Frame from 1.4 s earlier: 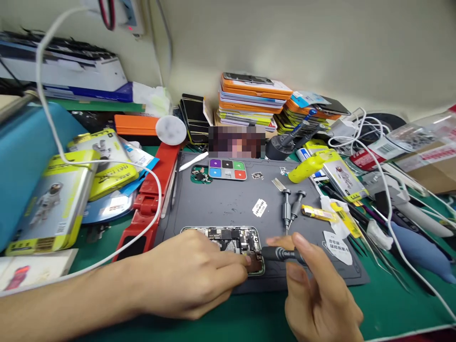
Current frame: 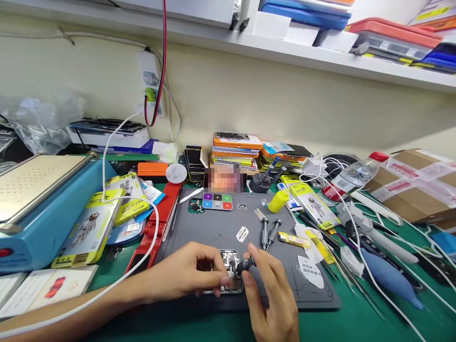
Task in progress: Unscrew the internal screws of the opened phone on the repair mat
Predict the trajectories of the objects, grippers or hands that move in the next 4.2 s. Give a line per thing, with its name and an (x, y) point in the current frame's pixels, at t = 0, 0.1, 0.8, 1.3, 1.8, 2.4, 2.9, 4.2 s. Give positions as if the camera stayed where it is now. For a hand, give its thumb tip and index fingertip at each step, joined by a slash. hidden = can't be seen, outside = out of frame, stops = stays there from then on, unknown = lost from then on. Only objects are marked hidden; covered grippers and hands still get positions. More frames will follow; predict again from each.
gray precision screwdriver: (246, 265) (245, 265) (266, 271) (261, 269) (264, 282) (264, 277) (263, 281) (244, 273)
left hand: (234, 275)/(222, 284) (233, 275)/(222, 282) (225, 268)/(222, 274) (225, 270)/(222, 276) (226, 272)/(220, 275) (224, 280)/(221, 282) (223, 290)/(222, 290) unknown
right hand: (252, 274)/(251, 250) (247, 273)/(251, 248) (260, 275)/(286, 249) (260, 273)/(282, 246) (256, 283)/(284, 264) (262, 281)/(288, 254) (263, 281)/(284, 256) (237, 283)/(247, 257)

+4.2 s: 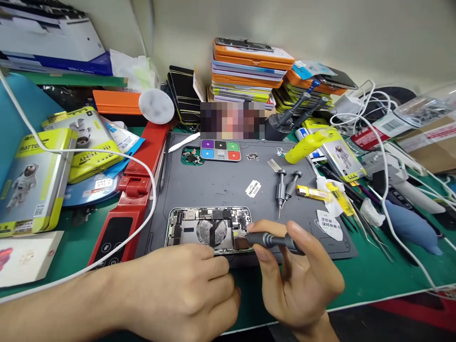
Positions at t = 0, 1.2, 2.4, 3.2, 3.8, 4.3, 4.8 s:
gray precision screwdriver: (272, 242) (261, 243) (264, 240) (309, 242) (302, 241) (298, 235) (293, 234)
right hand: (256, 246)/(288, 228) (277, 248)/(285, 228) (262, 248)/(280, 223) (302, 241)/(360, 209) (295, 243)/(344, 214) (296, 237)/(335, 202) (294, 235)/(321, 200)

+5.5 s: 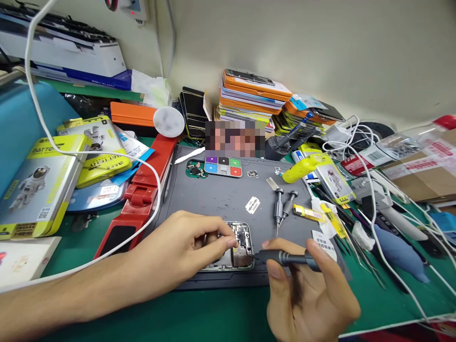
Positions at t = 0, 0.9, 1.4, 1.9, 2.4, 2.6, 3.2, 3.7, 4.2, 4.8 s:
gray precision screwdriver: (285, 258) (268, 253) (266, 252) (263, 259) (264, 257) (320, 271) (288, 239) (260, 264) (247, 272) (241, 266)
opened smartphone: (214, 246) (214, 246) (214, 246) (214, 246) (215, 247) (215, 244) (225, 241) (230, 231) stops
left hand: (236, 239)/(231, 254) (237, 248)/(234, 260) (236, 249)/(235, 261) (222, 229)/(231, 221) (187, 260)/(210, 224) (192, 256)/(207, 220) (210, 289)/(238, 226) (214, 261)/(236, 236) (203, 255)/(208, 251) (209, 248)/(214, 249)
right hand: (268, 259)/(303, 241) (277, 273)/(291, 245) (281, 263)/(293, 245) (279, 267)/(285, 251) (263, 256)/(276, 242) (295, 258)/(347, 250) (277, 241)/(306, 214) (253, 271)/(286, 247) (243, 275)/(266, 256) (232, 276)/(222, 261)

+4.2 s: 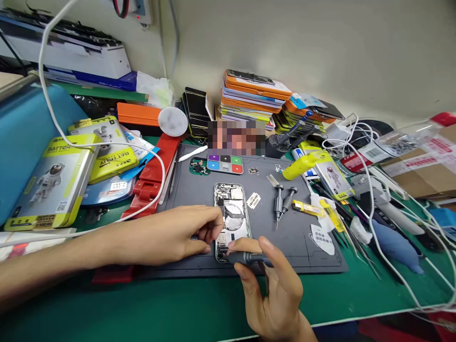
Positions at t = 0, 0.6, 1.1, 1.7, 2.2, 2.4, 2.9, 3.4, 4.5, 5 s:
gray precision screwdriver: (248, 258) (243, 253) (245, 252) (283, 252) (252, 255) (247, 254) (243, 258) (259, 252) (259, 254) (257, 256)
left hand: (207, 246)/(212, 242) (213, 239)/(217, 239) (219, 248)/(226, 245) (221, 243)/(218, 247) (228, 226)/(213, 240) (227, 228)/(211, 241) (229, 234)/(220, 243) (224, 247)/(223, 256) (223, 241)/(219, 247) (225, 237)/(222, 246)
right hand: (245, 263)/(265, 242) (235, 263)/(226, 247) (238, 267)/(259, 233) (269, 249)/(314, 228) (242, 257)/(263, 233) (241, 255)/(257, 233) (244, 274)/(254, 244) (243, 255)/(274, 234) (246, 255)/(269, 235) (260, 268)/(274, 241)

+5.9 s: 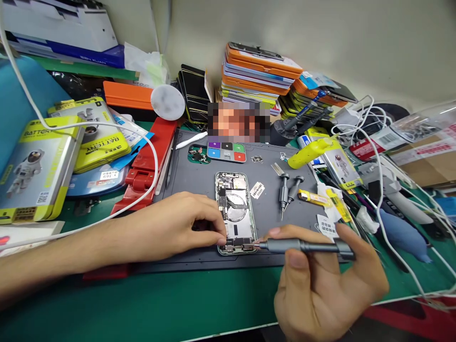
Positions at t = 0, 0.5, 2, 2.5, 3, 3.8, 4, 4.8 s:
gray precision screwdriver: (303, 247) (333, 249) (282, 243) (286, 242) (296, 240) (279, 236) (280, 236) (284, 234)
left hand: (228, 240)/(224, 247) (232, 233)/(223, 243) (231, 240)/(231, 247) (231, 241)/(231, 247) (232, 225)/(225, 239) (231, 238)/(224, 243) (228, 233)/(224, 239) (233, 232)/(235, 246)
right hand: (284, 244)/(335, 227) (321, 242)/(380, 228) (275, 243)/(310, 226) (278, 242)/(314, 226) (292, 237)/(322, 223) (271, 234)/(300, 220) (272, 234)/(303, 224) (285, 231)/(308, 222)

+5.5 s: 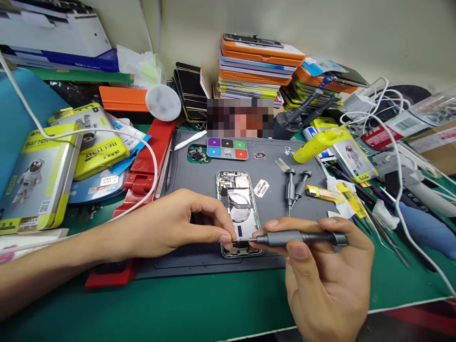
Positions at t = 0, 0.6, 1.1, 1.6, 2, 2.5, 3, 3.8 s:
gray precision screwdriver: (296, 238) (290, 238) (287, 237) (285, 237) (284, 237) (284, 237) (292, 265) (256, 258)
left hand: (235, 236)/(235, 246) (235, 239)/(235, 246) (234, 242)/(236, 249) (236, 243)/(237, 252) (235, 243)/(237, 251) (236, 245)/(237, 253) (236, 202)/(233, 217) (234, 209)/(226, 221)
right hand: (295, 232)/(322, 223) (288, 234)/(316, 222) (287, 232)/(311, 220) (287, 230)/(310, 214) (285, 232)/(309, 218) (287, 230)/(310, 216) (268, 258)/(296, 245) (239, 263)/(263, 236)

